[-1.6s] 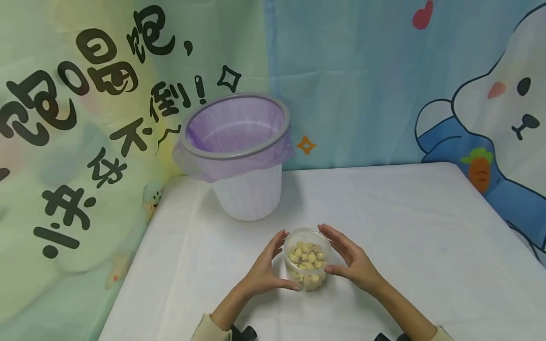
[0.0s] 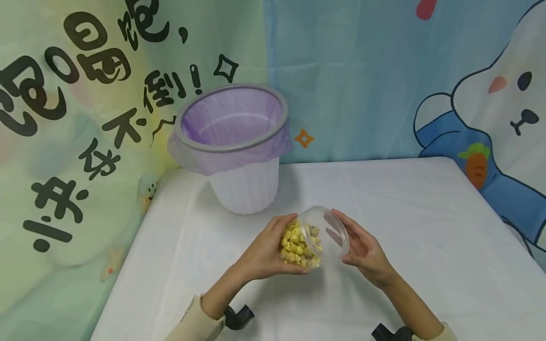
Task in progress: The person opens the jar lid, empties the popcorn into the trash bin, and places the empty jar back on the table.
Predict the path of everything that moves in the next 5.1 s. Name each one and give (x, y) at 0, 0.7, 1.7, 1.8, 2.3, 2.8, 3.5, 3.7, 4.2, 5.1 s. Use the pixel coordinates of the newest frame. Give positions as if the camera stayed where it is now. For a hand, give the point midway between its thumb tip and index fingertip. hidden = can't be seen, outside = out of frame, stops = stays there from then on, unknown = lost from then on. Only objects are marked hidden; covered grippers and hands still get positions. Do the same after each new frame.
clear plastic jar: (305, 243) (306, 246) (310, 250) (311, 259) (304, 242) (308, 244) (308, 243) (307, 242) (307, 257) (303, 256)
clear round jar lid: (325, 233) (329, 237) (334, 237) (334, 242) (326, 232) (330, 232) (333, 233) (330, 231) (332, 243) (328, 241)
yellow popcorn: (299, 246) (300, 249) (304, 253) (306, 263) (298, 246) (303, 247) (302, 248) (302, 245) (302, 261) (298, 259)
left hand: (318, 237) (319, 241) (323, 244) (324, 249) (317, 237) (320, 239) (321, 239) (320, 238) (321, 246) (318, 246)
right hand: (349, 229) (339, 231) (343, 231) (343, 234) (350, 223) (339, 227) (350, 224) (344, 223) (341, 235) (337, 233)

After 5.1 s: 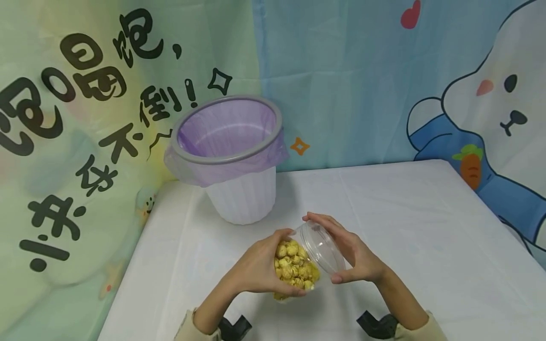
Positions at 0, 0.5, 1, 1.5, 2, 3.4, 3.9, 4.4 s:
clear round jar lid: (324, 247) (324, 244) (325, 250) (324, 245) (323, 247) (349, 235) (365, 219) (361, 234)
right hand: (333, 239) (335, 235) (334, 242) (337, 235) (332, 240) (356, 229) (370, 213) (367, 225)

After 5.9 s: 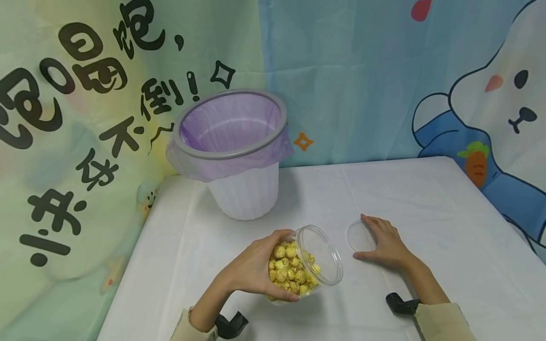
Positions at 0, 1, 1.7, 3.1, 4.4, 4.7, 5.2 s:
clear plastic jar: (301, 265) (298, 265) (296, 268) (294, 269) (212, 90) (212, 96) (205, 97)
yellow popcorn: (293, 270) (289, 270) (287, 271) (286, 272) (207, 99) (209, 103) (201, 101)
left hand: (312, 255) (309, 256) (306, 260) (306, 260) (233, 98) (234, 103) (228, 104)
right hand: (369, 230) (373, 183) (322, 125) (291, 123) stops

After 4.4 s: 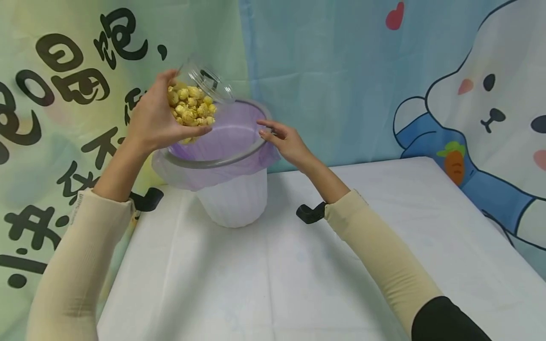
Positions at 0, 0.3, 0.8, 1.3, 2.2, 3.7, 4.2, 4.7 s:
clear plastic jar: (196, 99) (197, 104) (190, 105) (193, 110) (199, 111) (202, 108) (202, 103) (209, 107)
yellow popcorn: (191, 107) (194, 111) (186, 109) (199, 118) (200, 122) hidden hidden hidden
left hand: (217, 105) (219, 111) (213, 111) (216, 115) (218, 112) (219, 112) (224, 108) (234, 113)

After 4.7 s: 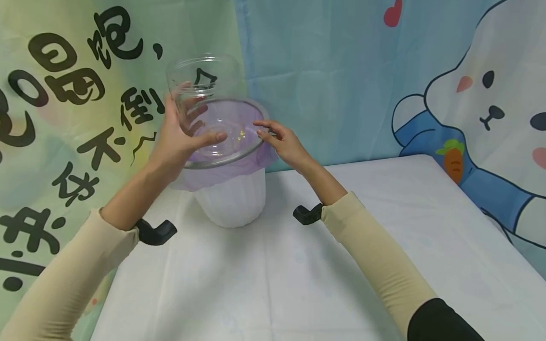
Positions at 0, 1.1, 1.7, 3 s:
clear plastic jar: (205, 106) (260, 258) (274, 274) (277, 279)
left hand: (230, 113) (276, 252) (289, 267) (293, 272)

